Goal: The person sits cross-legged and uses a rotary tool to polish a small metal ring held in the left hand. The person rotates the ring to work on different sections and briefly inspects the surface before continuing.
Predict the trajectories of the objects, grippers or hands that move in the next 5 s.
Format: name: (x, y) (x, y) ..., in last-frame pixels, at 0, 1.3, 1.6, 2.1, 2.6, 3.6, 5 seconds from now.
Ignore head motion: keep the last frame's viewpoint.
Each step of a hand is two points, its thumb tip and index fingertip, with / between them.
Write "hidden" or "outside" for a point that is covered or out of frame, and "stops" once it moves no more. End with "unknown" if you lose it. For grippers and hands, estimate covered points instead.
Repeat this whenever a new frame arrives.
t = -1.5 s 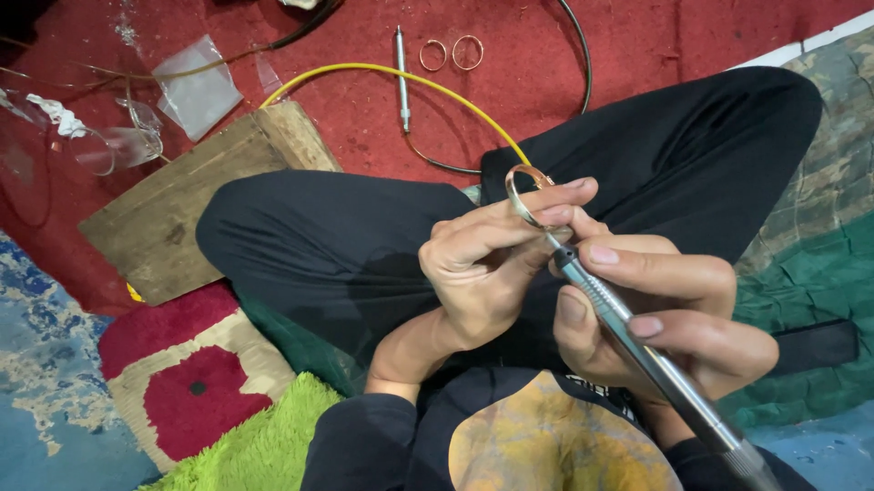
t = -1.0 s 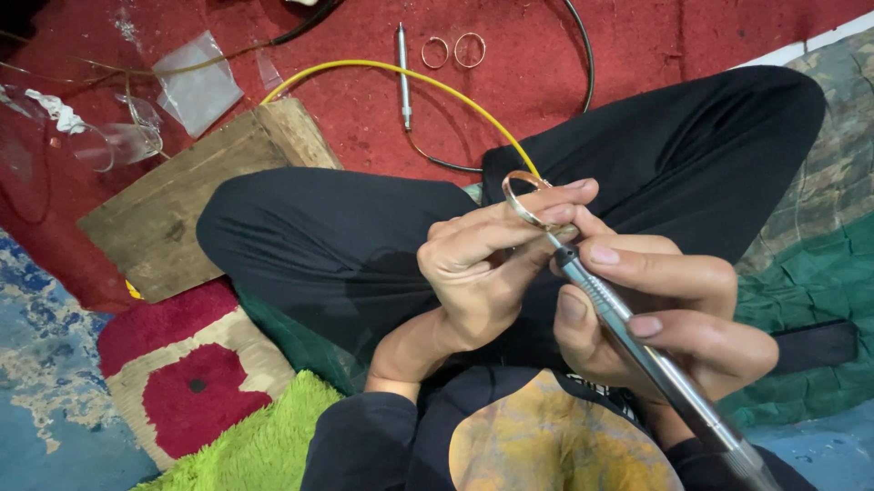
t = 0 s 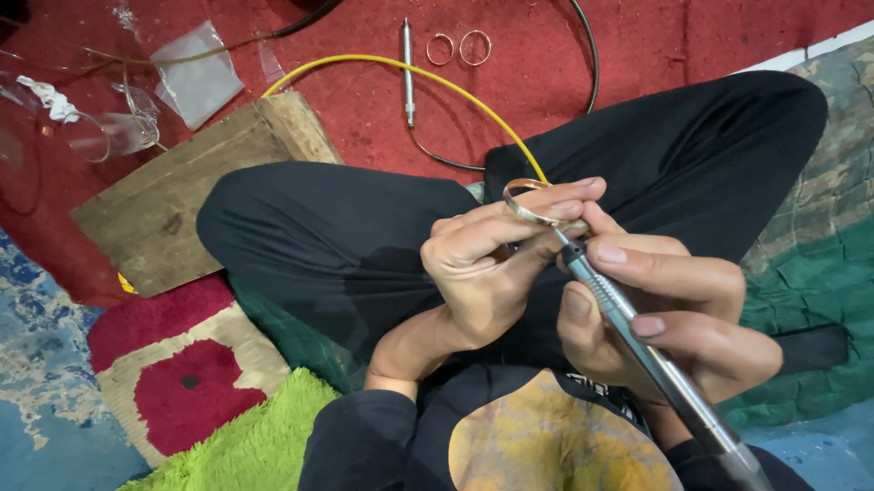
gold metal ring: (531, 202) (535, 198) (535, 198) (539, 193) (547, 189) stops
left hand: (570, 234)/(580, 212) (574, 228)/(583, 211) (573, 227)/(583, 211) (572, 226)/(583, 211) (569, 217)/(589, 213) (557, 212)/(588, 219) (558, 208)/(584, 214)

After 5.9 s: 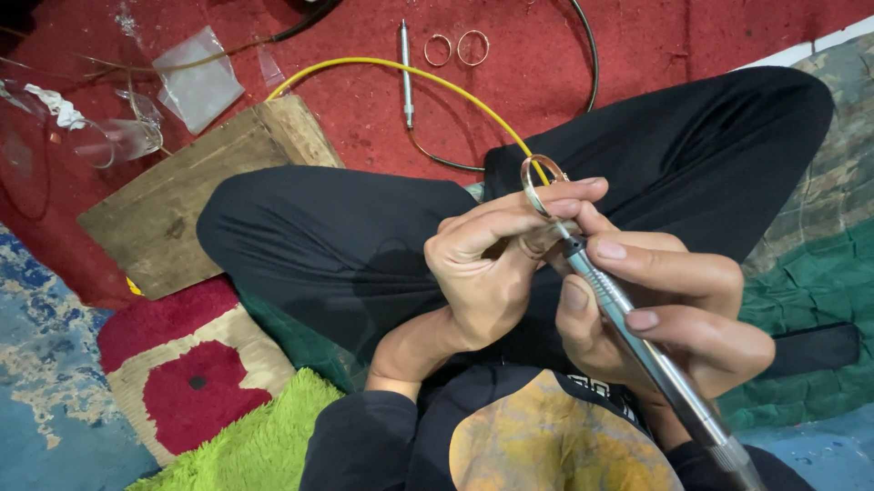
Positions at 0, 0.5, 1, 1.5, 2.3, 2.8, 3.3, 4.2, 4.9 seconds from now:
gold metal ring: (546, 187) (543, 187) (540, 190) stops
silver rotary tool handpiece: (653, 355) (650, 353) (647, 352) (647, 349) stops

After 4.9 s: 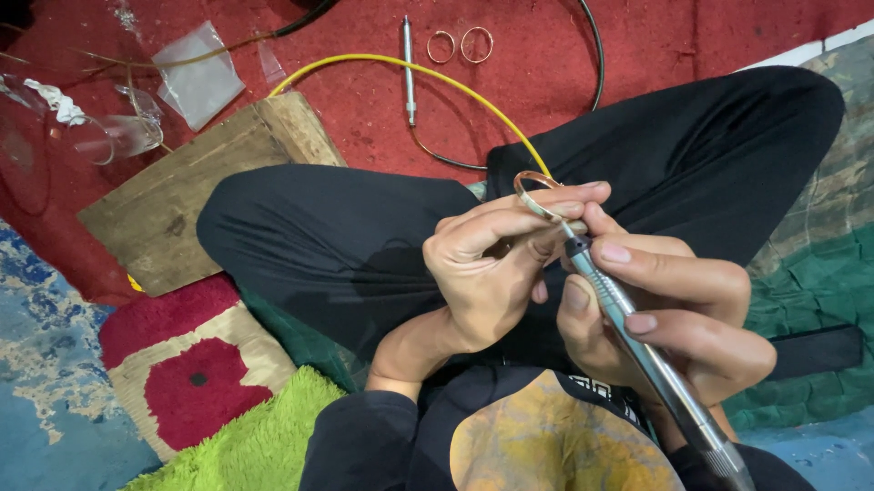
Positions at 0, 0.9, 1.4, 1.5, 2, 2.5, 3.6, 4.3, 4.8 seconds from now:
gold metal ring: (541, 196) (541, 195) (547, 190) (548, 189) (549, 189) (550, 187) (553, 187) (577, 227) (579, 223)
silver rotary tool handpiece: (650, 355) (646, 355) (650, 357) (653, 357) (652, 356) (650, 355) (647, 357) (791, 283) (686, 296)
left hand: (565, 221)/(581, 215) (560, 222)/(579, 216) (558, 215)/(580, 222) (560, 218)/(580, 222) (561, 216)/(579, 223) (560, 214)/(578, 221) (556, 213)/(580, 222) (608, 268)/(609, 255) (567, 252)/(593, 239)
right hand: (575, 291)/(659, 323) (571, 293)/(656, 325) (575, 294)/(660, 326) (579, 293)/(664, 324) (576, 290)/(663, 324) (576, 293)/(657, 326) (574, 292)/(655, 325) (749, 244)/(792, 241) (619, 259)/(657, 294)

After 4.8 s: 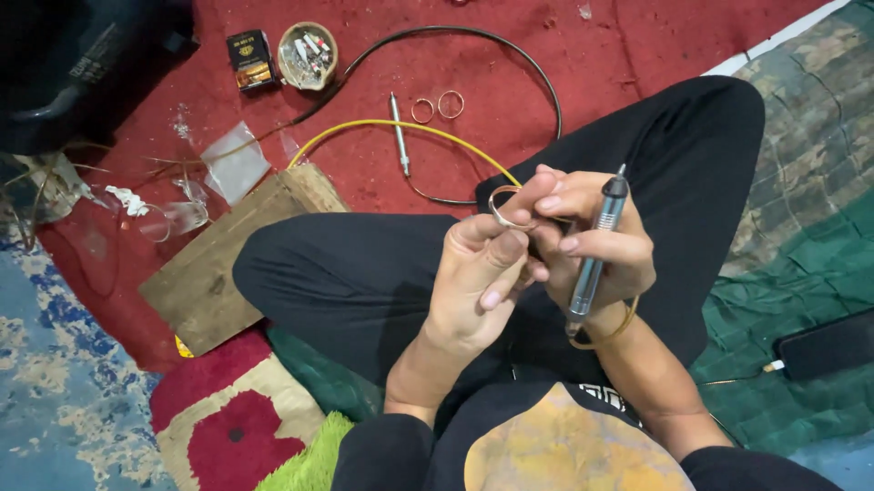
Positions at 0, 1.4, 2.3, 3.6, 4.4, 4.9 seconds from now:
gold metal ring: (513, 207) (540, 235) (529, 225) (517, 214) (512, 207) (509, 213)
silver rotary tool handpiece: (598, 250) (611, 241) (601, 230) (697, 212) (673, 266) (629, 337)
left hand: (511, 233)/(530, 221) (534, 247)/(524, 200) (520, 229)/(515, 185) (519, 239)/(481, 197) (522, 235)/(484, 196) (528, 238)/(494, 220)
right hand: (544, 229)/(577, 251) (553, 225)/(569, 215) (532, 212)/(563, 204) (687, 200)/(643, 176) (597, 248)/(674, 248) (555, 285)/(640, 306)

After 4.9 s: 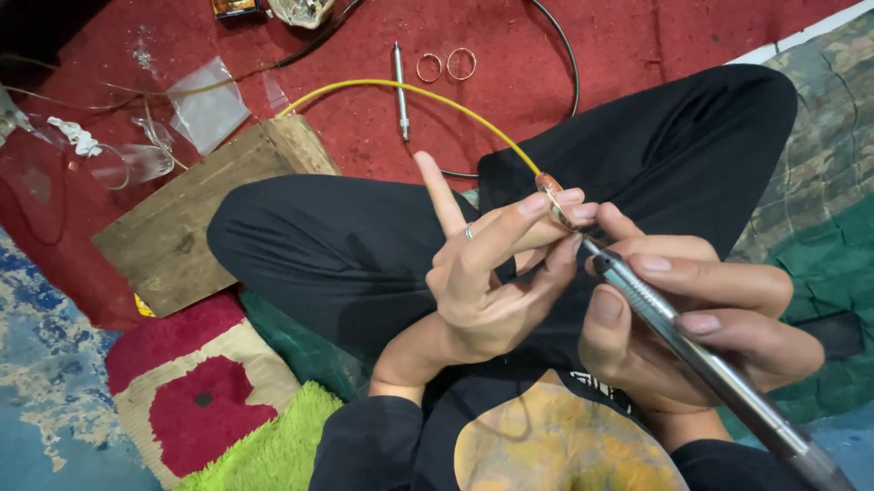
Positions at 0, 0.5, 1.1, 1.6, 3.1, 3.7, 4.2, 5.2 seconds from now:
gold metal ring: (556, 203) (548, 208) (567, 205) (599, 218) (543, 214) (548, 232) (542, 230) (535, 228)
silver rotary tool handpiece: (696, 357) (669, 356) (673, 260) (647, 287) (775, 274) (689, 371) (683, 363) (676, 361)
left hand: (572, 232)/(544, 211) (562, 241)/(538, 227) (567, 241)/(505, 235) (584, 259)/(565, 233) (576, 244)/(572, 226) (573, 252)/(575, 236) (567, 246)/(569, 235) (561, 245)/(566, 234)
right hand: (605, 290)/(714, 323) (586, 289)/(691, 322) (649, 255)/(661, 232) (606, 269)/(623, 278) (690, 237)/(765, 243) (603, 323)/(693, 341) (594, 311)/(678, 327) (586, 314)/(666, 327)

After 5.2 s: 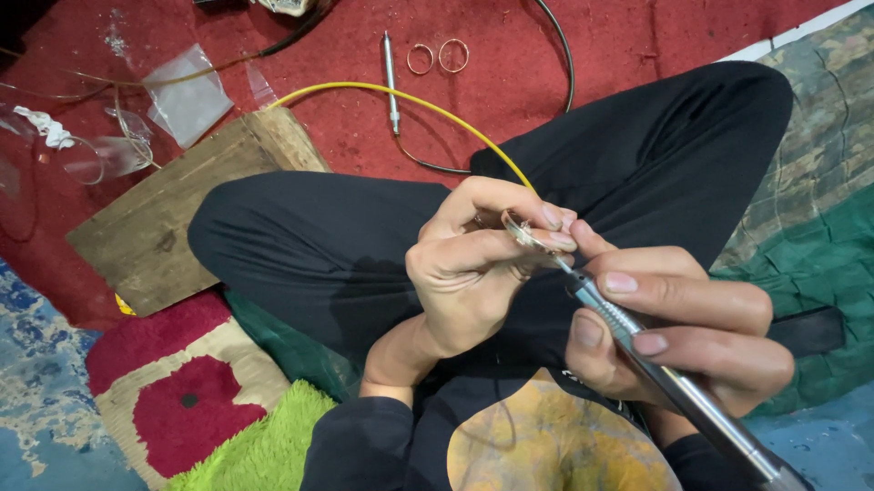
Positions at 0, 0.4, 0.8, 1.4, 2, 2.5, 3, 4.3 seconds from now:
gold metal ring: (530, 233) (528, 233) (528, 232) (528, 232) (528, 228) (528, 228) (528, 229) (533, 215)
silver rotary tool handpiece: (676, 376) (663, 376) (658, 374) (675, 362) (676, 357) (676, 357) (668, 361) (656, 361)
right hand: (582, 325)/(665, 341) (583, 324)/(661, 342) (578, 322)/(655, 340) (587, 311)/(670, 325) (591, 308)/(673, 317) (590, 307)/(668, 317) (583, 312)/(655, 328) (576, 307)/(640, 328)

